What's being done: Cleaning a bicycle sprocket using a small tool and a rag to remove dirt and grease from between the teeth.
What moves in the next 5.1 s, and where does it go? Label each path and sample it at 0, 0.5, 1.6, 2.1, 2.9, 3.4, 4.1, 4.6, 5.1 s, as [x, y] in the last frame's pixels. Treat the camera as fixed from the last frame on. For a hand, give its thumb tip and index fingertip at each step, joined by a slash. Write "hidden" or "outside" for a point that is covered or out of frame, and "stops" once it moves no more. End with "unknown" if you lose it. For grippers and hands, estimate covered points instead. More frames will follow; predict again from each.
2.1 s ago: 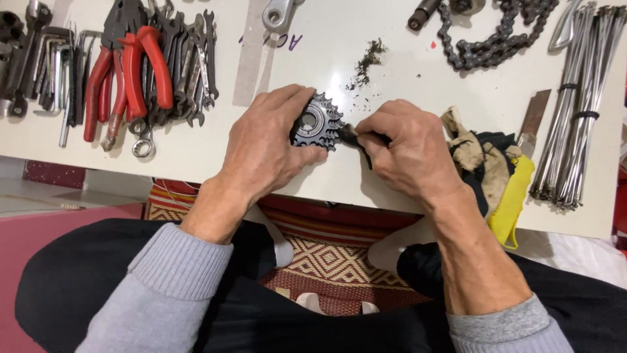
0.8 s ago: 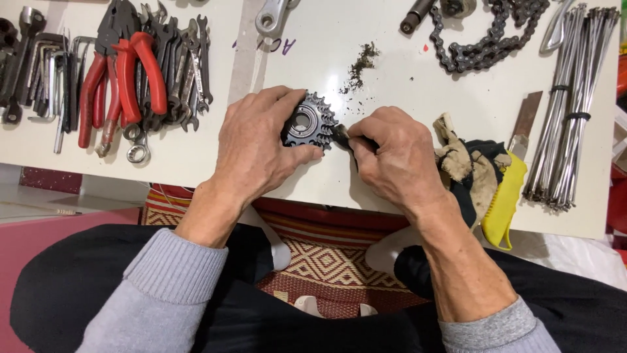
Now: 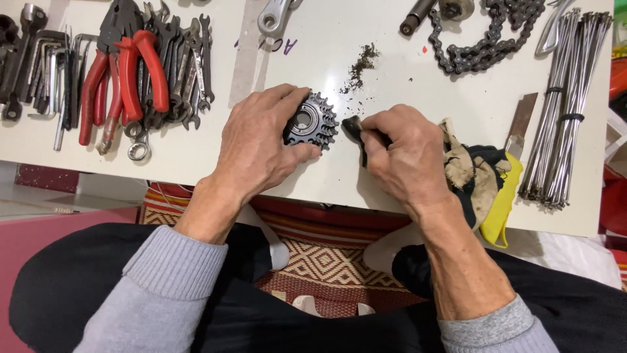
black multi-gear bicycle sprocket: [311, 122] [311, 122] [314, 120] [314, 122] [318, 118] [308, 115] [282, 78] [274, 66] [252, 68]
dirty beige and black rag: [472, 175] [469, 178] [470, 185] [463, 187] [472, 187] [485, 190] [462, 187] [422, 165] [447, 166]
left hand: [320, 159]/[304, 94] [321, 159]/[306, 93] [333, 153]/[305, 94] [329, 153]/[308, 94] [333, 152]/[310, 92] [315, 109]/[302, 109] [257, 55]/[259, 84] [235, 44]/[273, 70] [214, 42]/[231, 85]
right hand: [370, 136]/[362, 134] [361, 137]/[351, 136] [366, 139]/[362, 131] [358, 133]/[352, 133] [367, 142]/[361, 141] [386, 134]/[381, 127] [347, 172]/[346, 176] [306, 147]/[302, 139] [341, 147]/[338, 143]

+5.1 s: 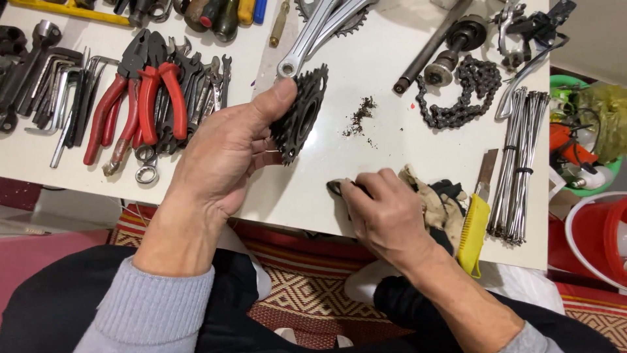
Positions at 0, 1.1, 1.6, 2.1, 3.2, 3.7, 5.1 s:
black multi-gear bicycle sprocket: [301, 114] [314, 125] [345, 130] [402, 94] [422, 57] [436, 54] [436, 54]
dirty beige and black rag: [439, 206] [404, 199] [405, 197] [448, 224] stops
small orange-handled screwdriver: hidden [398, 114] [420, 144] [480, 207] stops
dark bicycle chain: [460, 95] [460, 95] [460, 95] [460, 95] [460, 95] [482, 111] outside
left hand: [278, 91]/[277, 125] [306, 114]/[313, 129] [339, 117]/[335, 131] [414, 95]/[374, 99] [416, 65]/[419, 16] [455, 139]/[452, 128] [468, 0]/outside
right hand: [349, 184]/[346, 180] [401, 114]/[401, 116] [425, 145]/[425, 141] [534, 207]/[536, 175] [551, 248]/[557, 221] [569, 244]/[573, 219] [531, 243]/[528, 214]

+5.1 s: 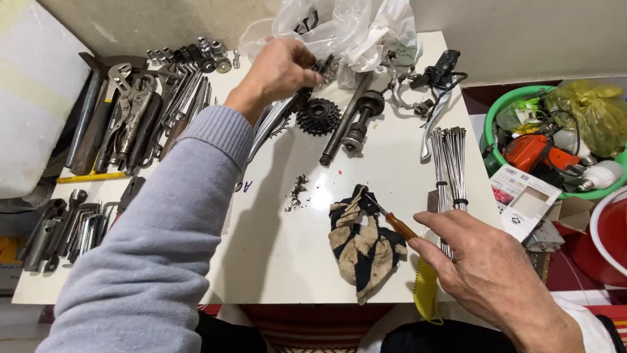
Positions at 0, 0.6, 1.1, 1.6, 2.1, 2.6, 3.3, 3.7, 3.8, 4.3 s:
dirty beige and black rag: [363, 243] [363, 243] [374, 255] [353, 256] [338, 264] [348, 268] [346, 261] [346, 266] [367, 261] [371, 212]
small orange-handled screwdriver: [394, 222] [394, 222] [395, 222] [384, 227] [363, 249] [378, 248] [371, 252] [384, 250] [416, 239] [379, 183]
dark bicycle chain: [312, 80] [329, 99] [322, 99] stops
left hand: [319, 81]/[318, 68] [328, 125]/[330, 116] [371, 249]/[348, 207] [338, 235]/[332, 220] [329, 224]/[331, 219] [325, 225]/[333, 225] [337, 235]/[343, 231] [354, 240]/[349, 236] [351, 245]/[338, 238] [360, 274]/[354, 259]
right hand: [416, 244]/[419, 219] [410, 256]/[409, 227] [415, 246]/[410, 231] [400, 246]/[395, 230] [374, 276]/[372, 257] [384, 274]/[382, 251] [342, 291]/[353, 233] [359, 273]/[365, 253] [375, 247]/[388, 242] [361, 198]/[378, 194]

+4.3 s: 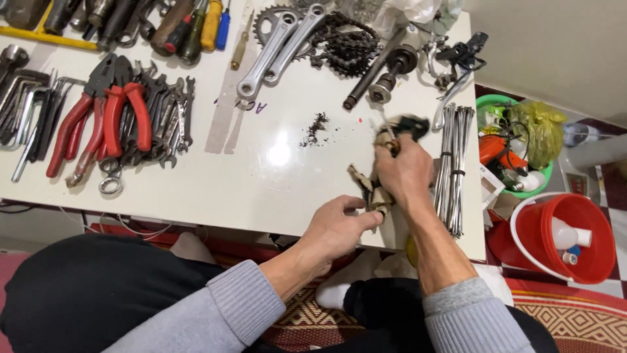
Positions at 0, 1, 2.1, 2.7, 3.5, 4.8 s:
dirty beige and black rag: [384, 167] [364, 163] [408, 157] [402, 157] [403, 157] [387, 161]
small orange-handled screwdriver: [393, 143] [396, 136] [410, 156] [409, 153] [410, 157] [393, 139]
dark metal tube: [374, 69] [374, 69] [374, 69] [374, 69] [394, 63] [378, 58]
left hand: [382, 216]/[362, 206] [375, 218]/[359, 205] [404, 226]/[382, 217] [362, 126]/[356, 116] [355, 102]/[357, 96] [295, 112]/[292, 106]
right hand: [376, 152]/[389, 153] [376, 144]/[384, 140] [400, 166]/[411, 157] [398, 166]/[415, 140] [400, 168]/[412, 142] [387, 149]/[386, 134]

